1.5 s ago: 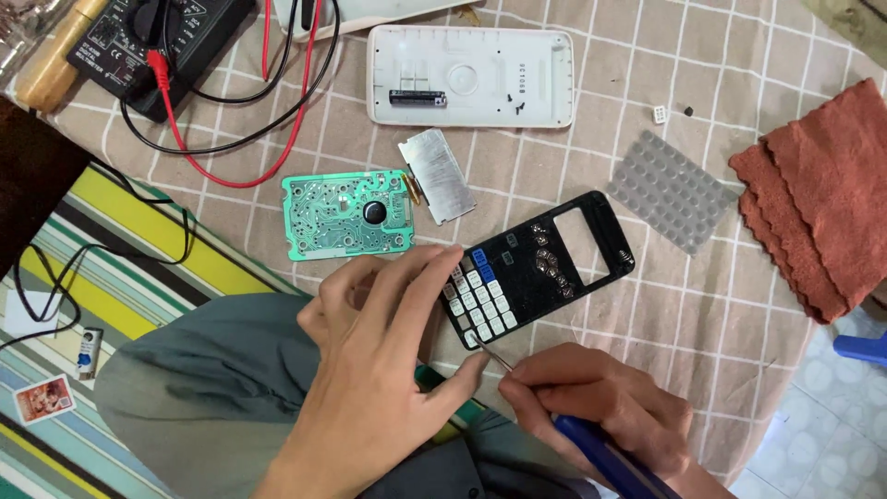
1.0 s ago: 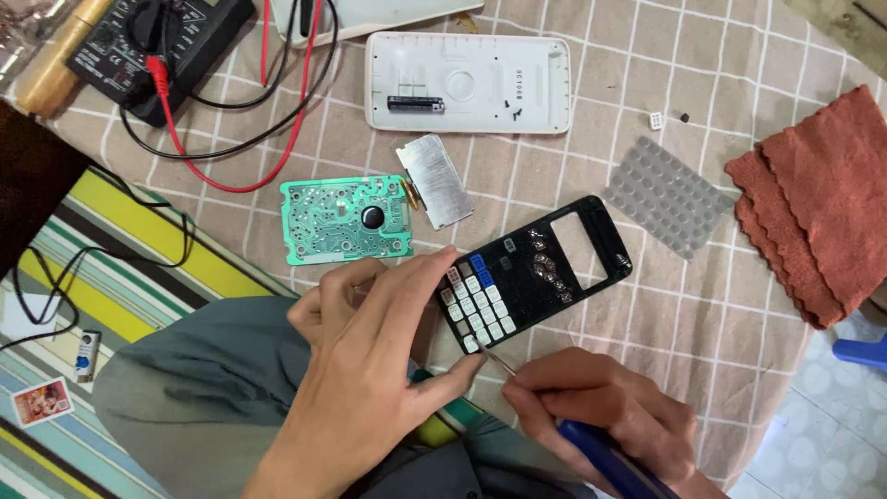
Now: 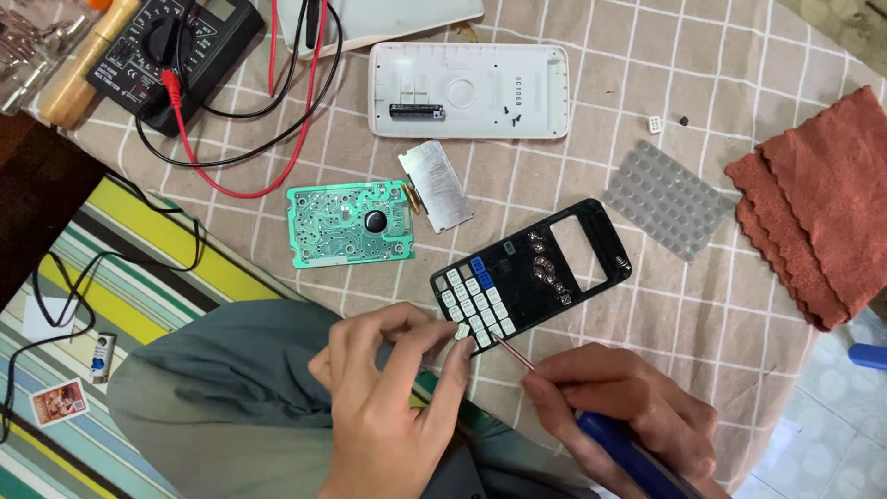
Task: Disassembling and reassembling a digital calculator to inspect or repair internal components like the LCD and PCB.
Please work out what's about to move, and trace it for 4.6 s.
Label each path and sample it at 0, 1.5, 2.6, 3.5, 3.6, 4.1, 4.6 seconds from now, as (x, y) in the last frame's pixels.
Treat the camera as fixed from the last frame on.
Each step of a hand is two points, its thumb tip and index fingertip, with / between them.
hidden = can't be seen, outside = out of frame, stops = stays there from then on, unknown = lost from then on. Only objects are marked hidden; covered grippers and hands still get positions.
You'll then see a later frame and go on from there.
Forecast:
blue-handled screwdriver: (596, 430) (629, 410) (644, 415) (672, 372) (672, 374) (648, 395) (640, 404)
left hand: (463, 342)/(457, 334) outside outside/(180, 481) (215, 486)/(201, 459) (221, 482)/(203, 459) (221, 483)/(205, 456) (200, 487)/(159, 465)
right hand: (529, 399)/(564, 410) (560, 335)/(574, 382) (577, 332)/(606, 381) (627, 303)/(633, 339) (629, 309)/(636, 346) (603, 326)/(618, 363) (590, 331)/(611, 363)

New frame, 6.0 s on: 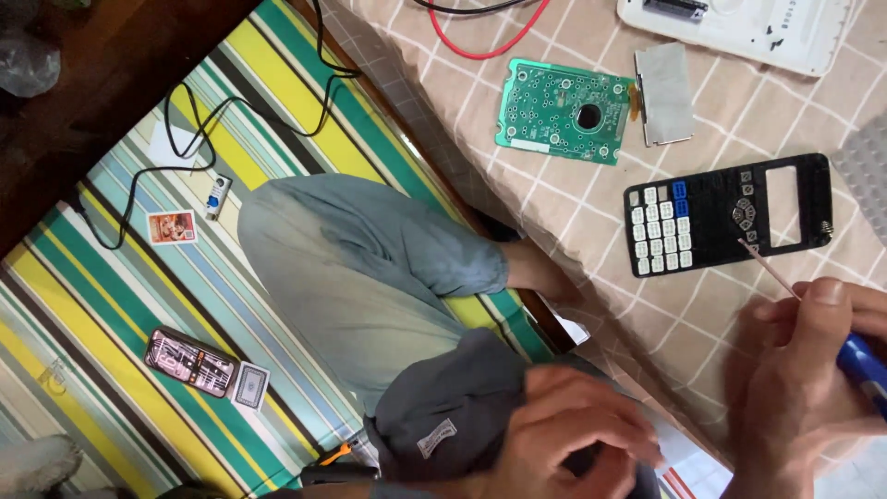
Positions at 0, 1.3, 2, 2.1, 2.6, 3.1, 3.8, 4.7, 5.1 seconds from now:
blue-handled screwdriver: (852, 358) (883, 401) (850, 410) hidden hidden hidden (846, 412) (854, 398) (859, 397)
small white calculator key: outside outside outside outside outside (822, 159) (640, 266) hidden hidden
left hand: (631, 430)/(657, 459) (651, 266)/(666, 167) (665, 274)/(674, 179) (684, 278)/(692, 185) outside outside (689, 278)/(694, 259) (688, 184)/(714, 169) (667, 208)/(704, 185)
right hand: (834, 286)/(821, 319) (842, 322)/(808, 337) (809, 394)/(802, 361) (841, 483)/(768, 400) unknown

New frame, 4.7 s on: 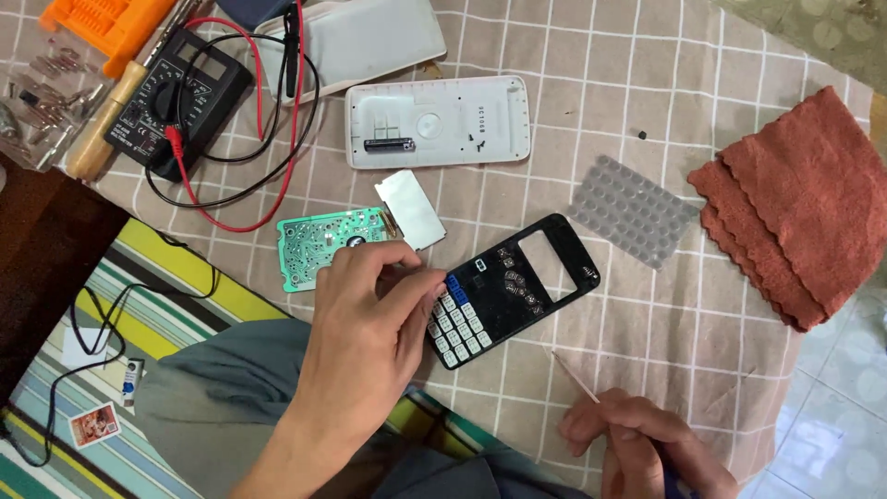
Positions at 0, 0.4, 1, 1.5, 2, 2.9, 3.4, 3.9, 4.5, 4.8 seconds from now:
blue-handled screwdriver: (638, 444) (639, 443) (645, 457) (658, 474) (659, 471) (648, 450) (642, 437) (596, 368) (595, 356) (595, 356)
black cylindrical battery: (389, 144) (389, 144) (389, 144) (389, 144) (389, 144) (389, 144) (389, 144) (406, 140) (539, 390) (615, 446)
left hand: (435, 290)/(443, 275) (432, 312)/(441, 290) (444, 331)/(439, 294) (482, 367)/(449, 293) (510, 345)/(498, 254) (566, 380)/(555, 367) (440, 421)/(430, 371) (386, 144)/(401, 134) (529, 395)/(549, 374) (600, 450)/(602, 439)
right hand: (623, 417)/(600, 417) (623, 418)/(599, 413) (616, 413)/(597, 403) (617, 415)/(590, 406) (619, 418)/(589, 408) (602, 433)/(638, 449) (608, 384)/(604, 359) (634, 360)/(590, 317) (715, 370)/(698, 358) (637, 476)/(616, 429)

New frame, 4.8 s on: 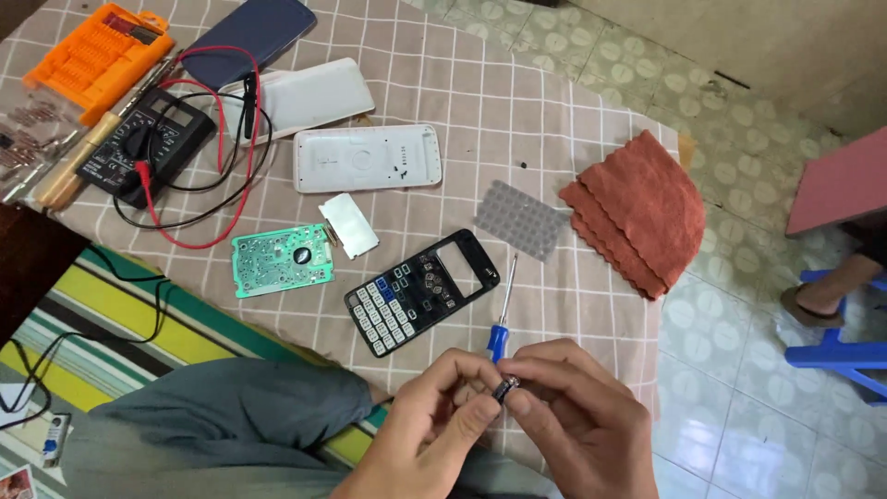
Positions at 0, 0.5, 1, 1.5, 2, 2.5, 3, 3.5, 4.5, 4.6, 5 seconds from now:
black calculator front case: (423, 292) (440, 276) (440, 276) (439, 276) (438, 279) (432, 283) (432, 281) (440, 281) (415, 284) stops
grey rubber keypad membrane: (520, 219) (520, 219) (520, 219) (520, 219) (520, 219) (520, 219) (520, 219) (520, 219) (413, 369) (416, 392) (413, 396)
black cylindrical battery: (504, 388) (511, 244) (481, 242) (476, 240) hidden hidden hidden (476, 261) stops
left hand: (491, 389)/(499, 390) (471, 328)/(431, 246) (455, 313)/(428, 241) (459, 308)/(427, 238) (461, 309)/(423, 242) (457, 312)/(418, 247) (457, 308)/(419, 249) (461, 313)/(424, 251) (345, 380)/(397, 367) (385, 378)/(405, 370) (377, 380)/(384, 384)
right hand: (512, 397)/(500, 369) (513, 234)/(514, 220) (474, 233)/(476, 227) (467, 234)/(467, 229) (470, 234)/(472, 231) (466, 244)/(466, 236) (468, 250)/(468, 244) (496, 226)/(488, 229) (432, 360)/(412, 367) (394, 414)/(395, 397) (443, 344)/(411, 311)

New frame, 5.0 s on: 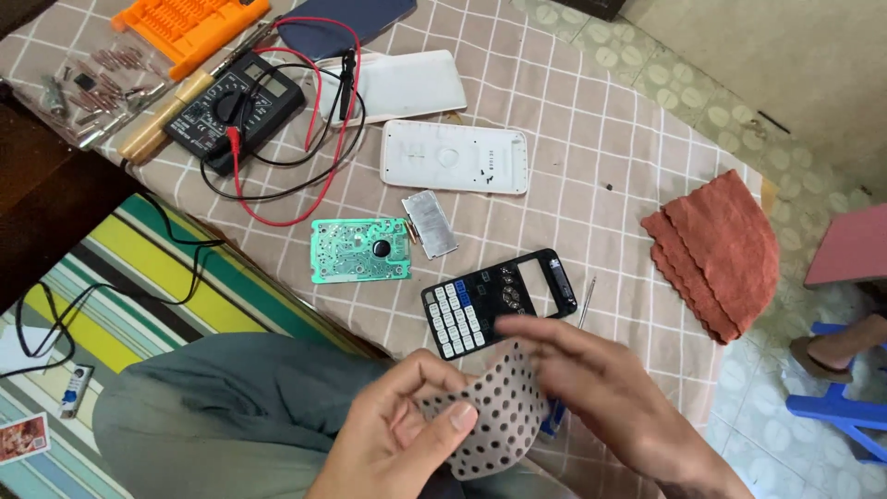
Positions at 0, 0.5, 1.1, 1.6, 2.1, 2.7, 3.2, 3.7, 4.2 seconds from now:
grey rubber keypad membrane: (488, 413) (478, 317) stops
left hand: (467, 396)/(465, 398) (435, 328)/(423, 303) (435, 324)/(415, 298) (456, 337)/(435, 293) (458, 337)/(441, 293) (434, 345)/(436, 294) (423, 389)/(405, 350) unknown
right hand: (549, 371)/(501, 327) (507, 306)/(509, 280) (501, 299)/(505, 266) (525, 285)/(526, 260) (543, 293)/(518, 265) (506, 309)/(496, 289) (596, 303)/(579, 298) outside/(690, 394) (626, 417)/(621, 399)

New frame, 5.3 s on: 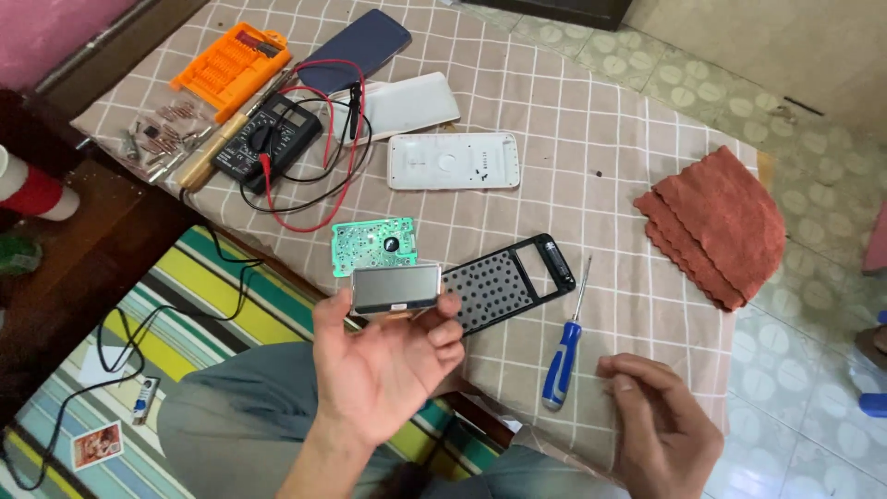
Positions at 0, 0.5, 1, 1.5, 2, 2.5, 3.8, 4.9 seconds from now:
blue-handled screwdriver: (570, 337) (570, 337) (617, 322) (622, 153) (551, 212) (472, 309) (647, 360) (525, 179)
silver-backed LCD panel: (396, 287) (447, 254) (459, 224) stops
left hand: (348, 288)/(436, 297) (446, 285)/(442, 236) (473, 248)/(445, 196) (449, 256)/(424, 196) (469, 293)/(463, 266) (487, 377)/(488, 364) (416, 351)/(396, 316) (456, 255)/(441, 190)
right hand: (625, 375)/(615, 364) (552, 363)/(601, 312) (616, 342)/(610, 307) (601, 181)/(600, 178) (569, 249)/(557, 259) (510, 379)/(496, 383) (690, 409)/(673, 365) (535, 184)/(535, 191)

